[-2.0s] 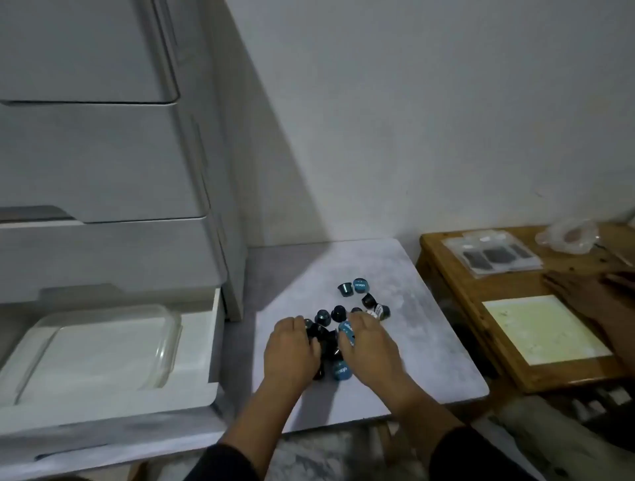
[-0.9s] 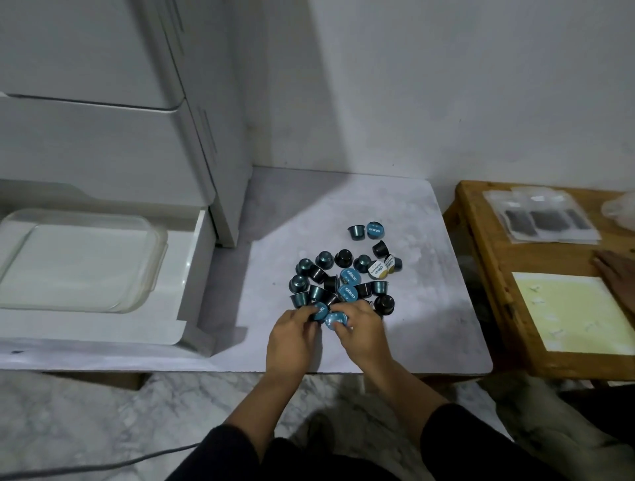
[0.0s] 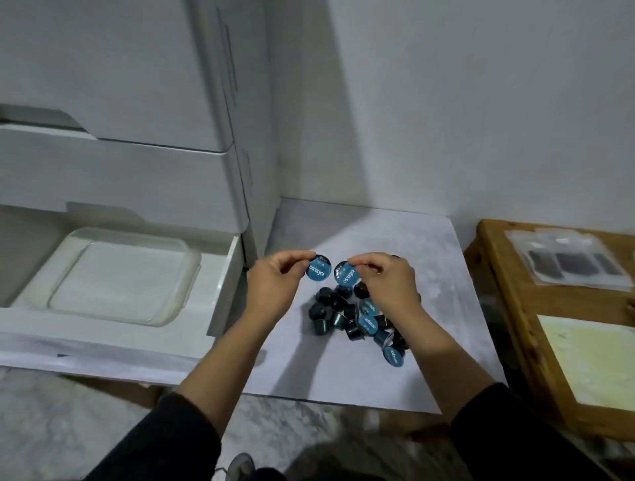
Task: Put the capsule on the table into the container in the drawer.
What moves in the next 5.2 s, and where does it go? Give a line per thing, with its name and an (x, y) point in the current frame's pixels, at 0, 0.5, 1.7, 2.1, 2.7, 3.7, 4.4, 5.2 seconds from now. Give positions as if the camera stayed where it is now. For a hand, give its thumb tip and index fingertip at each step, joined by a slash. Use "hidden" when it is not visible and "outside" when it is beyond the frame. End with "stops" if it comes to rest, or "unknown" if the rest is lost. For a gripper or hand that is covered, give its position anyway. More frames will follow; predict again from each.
blue-lidded coffee capsule: (319, 268) (116, 244) (47, 298) stops
blue-lidded coffee capsule: (346, 274) (153, 243) (69, 300) stops
white-lidded coffee capsule: hidden hidden hidden hidden hidden (320, 320) (313, 323) (287, 270)
blue-lidded coffee capsule: hidden hidden hidden hidden hidden (337, 319) (331, 317) (311, 261)
left hand: (306, 261)/(316, 255) (113, 230)/(123, 228) (48, 281)/(60, 284) (48, 258)/(65, 258) (77, 255)/(87, 233) (324, 326)/(326, 313) (309, 327)/(315, 325) (285, 269)/(299, 263)
right hand: (361, 265)/(348, 261) (172, 231)/(148, 231) (78, 293)/(76, 289) (63, 269)/(77, 265) (103, 256)/(136, 247) (342, 324)/(340, 324) (336, 318)/(337, 312) (324, 254)/(315, 250)

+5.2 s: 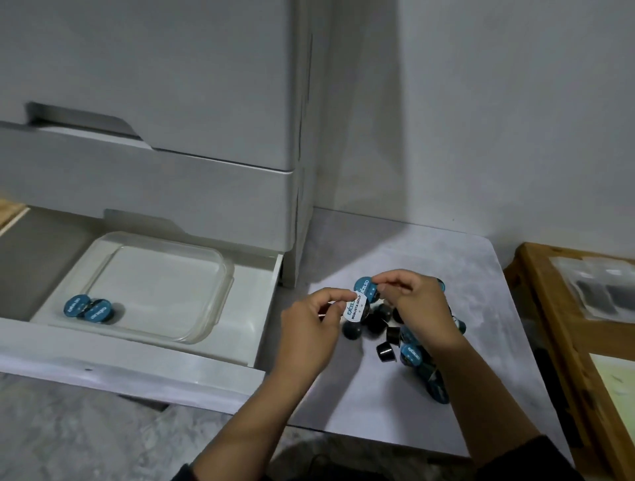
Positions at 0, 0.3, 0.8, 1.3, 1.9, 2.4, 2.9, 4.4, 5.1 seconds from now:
white-lidded coffee capsule: (355, 307) (254, 282) (116, 284) (122, 310) (121, 313) stops
blue-lidded coffee capsule: (366, 290) (284, 274) (141, 289) (145, 312) (140, 320) stops
blue-lidded coffee capsule: hidden hidden hidden hidden hidden hidden hidden (395, 353) (393, 311)
blue-lidded coffee capsule: hidden hidden hidden hidden hidden hidden (352, 374) (436, 386) (424, 324)
left hand: (342, 300)/(361, 296) (239, 269)/(257, 268) (97, 267)/(114, 272) (108, 294)/(122, 299) (109, 294)/(117, 298) (102, 273)/(113, 250) (193, 291)/(201, 259) (387, 355)/(389, 358) (379, 303)/(394, 295)
right hand: (381, 284)/(371, 279) (299, 266)/(286, 261) (150, 280)/(136, 279) (150, 303)/(145, 301) (137, 305)/(141, 298) (120, 277)/(145, 275) (221, 295)/(239, 279) (445, 385)/(439, 378) (442, 323)/(428, 314)

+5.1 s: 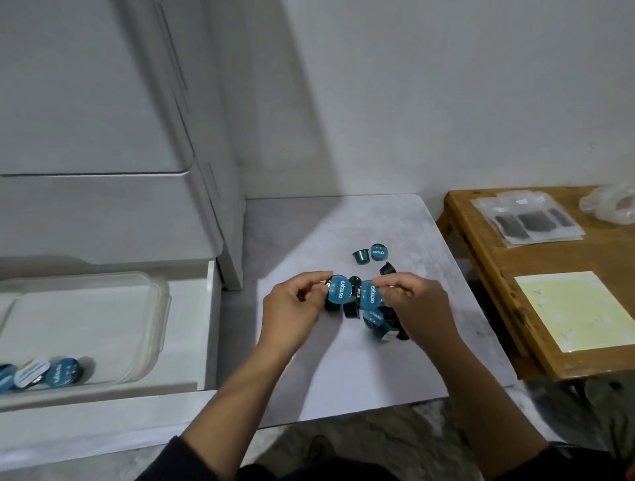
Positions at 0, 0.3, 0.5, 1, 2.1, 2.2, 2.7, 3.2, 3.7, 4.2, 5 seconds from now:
blue-lidded coffee capsule: (338, 290) (214, 277) (112, 291) (86, 352) (94, 372) stops
blue-lidded coffee capsule: (368, 295) (241, 282) (133, 303) (109, 347) (122, 366) stops
blue-lidded coffee capsule: (309, 314) (309, 314) (309, 314) (309, 314) (309, 314) (309, 314) (309, 314) (311, 313) (300, 311) (296, 306) (307, 280)
blue-lidded coffee capsule: hidden hidden hidden (244, 312) (244, 312) (244, 312) (298, 306) (333, 302) (329, 305) (330, 305) (327, 284)
left hand: (324, 285)/(336, 273) (202, 263)/(214, 258) (101, 274)/(115, 268) (80, 335)/(94, 336) (63, 315)/(77, 294) (63, 313)/(75, 289) (230, 315)/(234, 288) (316, 323)/(314, 309) (299, 307)/(300, 307) (302, 309)/(295, 300) (294, 281)/(299, 271)
right hand: (386, 288)/(372, 283) (268, 267)/(250, 268) (166, 282)/(147, 286) (124, 327)/(110, 334) (87, 326)/(105, 304) (85, 330)/(104, 306) (259, 323)/(269, 300) (343, 311)/(340, 300) (333, 318)/(333, 313) (329, 308)/(327, 300) (337, 275)/(326, 275)

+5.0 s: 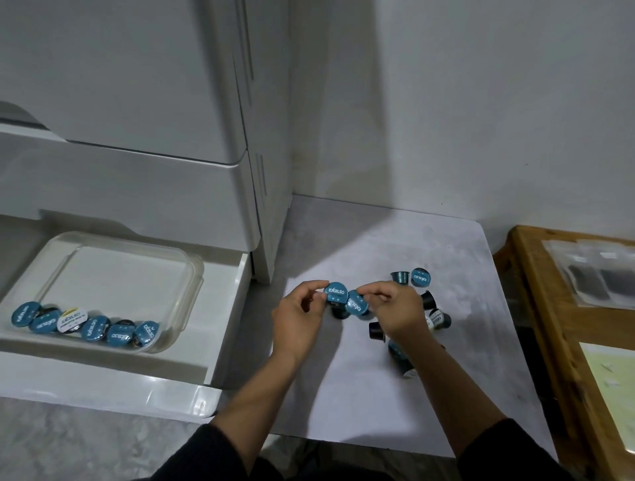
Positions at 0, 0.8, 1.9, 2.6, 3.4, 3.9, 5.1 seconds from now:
blue-lidded coffee capsule: (336, 294) (64, 271) (60, 291) (44, 293) (41, 293) stops
blue-lidded coffee capsule: (356, 303) (89, 281) (74, 292) (63, 297) stops
blue-lidded coffee capsule: hidden hidden hidden hidden hidden (237, 337) (371, 333)
left hand: (322, 292)/(329, 283) (47, 259)/(61, 254) (43, 276)/(60, 274) (35, 282)/(49, 276) outside/(19, 244) (66, 301)/(57, 247) (341, 316)/(353, 304)
right hand: (369, 296)/(357, 292) (112, 272)/(84, 270) (88, 289)/(76, 284) (74, 298)/(66, 292) (12, 276)/(46, 264) (90, 295)/(118, 288) (369, 341)/(369, 333)

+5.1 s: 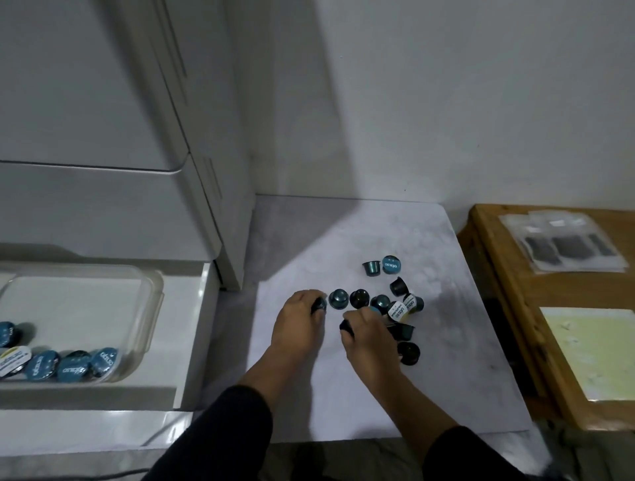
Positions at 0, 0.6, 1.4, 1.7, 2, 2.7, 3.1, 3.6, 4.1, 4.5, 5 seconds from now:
blue-lidded coffee capsule: (317, 305) (307, 305) (332, 316) (335, 320) (334, 318) (210, 279) (29, 309) (38, 325) (29, 338) stops
blue-lidded coffee capsule: (347, 327) (346, 330) (351, 332) (353, 330) (352, 325) (242, 281) (42, 321) (59, 329) (54, 339) stops
left hand: (317, 314)/(328, 300) (306, 304)/(300, 299) (311, 299)/(319, 306) (327, 310)/(333, 308) (321, 310)/(331, 306) (201, 265)/(212, 256) (18, 293)/(34, 289) (27, 309)/(44, 309) (13, 324)/(31, 323) outside/(19, 305) outside
right hand: (347, 334)/(347, 327) (340, 341)/(342, 330) (355, 338)/(347, 333) (355, 336)/(349, 334) (361, 318)/(358, 335) (263, 268)/(244, 260) (73, 306)/(38, 308) (80, 319)/(53, 317) (68, 332)/(54, 329) (46, 321)/(63, 309) outside/(25, 301)

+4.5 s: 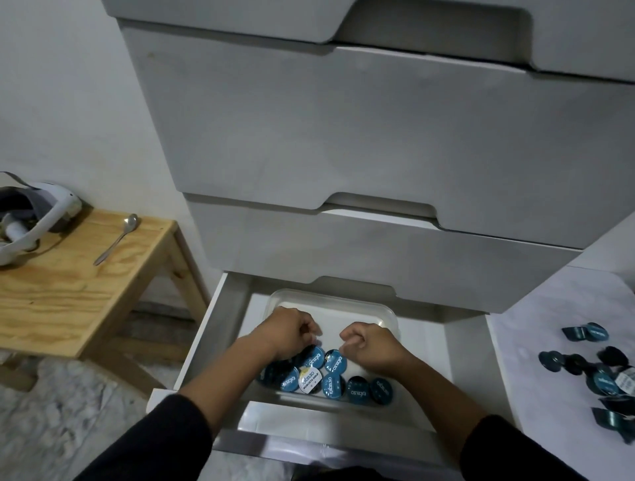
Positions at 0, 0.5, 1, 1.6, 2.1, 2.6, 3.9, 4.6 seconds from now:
blue-lidded coffee capsule: (607, 418) (607, 418) (607, 418) (607, 418) (613, 421) (614, 421) (381, 343) (357, 360)
white-lidded coffee capsule: hidden hidden (632, 431) (632, 431) (634, 435) (634, 434) (407, 355) (383, 363)
left hand: (314, 333)/(318, 329) (336, 341)/(324, 299) (495, 360)/(472, 311) outside/(633, 415) (620, 430)/(628, 415) (613, 421)/(614, 411) (373, 331)/(394, 332) (350, 344)/(369, 353)
right hand: (340, 346)/(340, 336) (356, 339)/(358, 329) (492, 375)/(489, 361) outside outside outside/(633, 426) (409, 341)/(404, 346) (394, 348)/(379, 351)

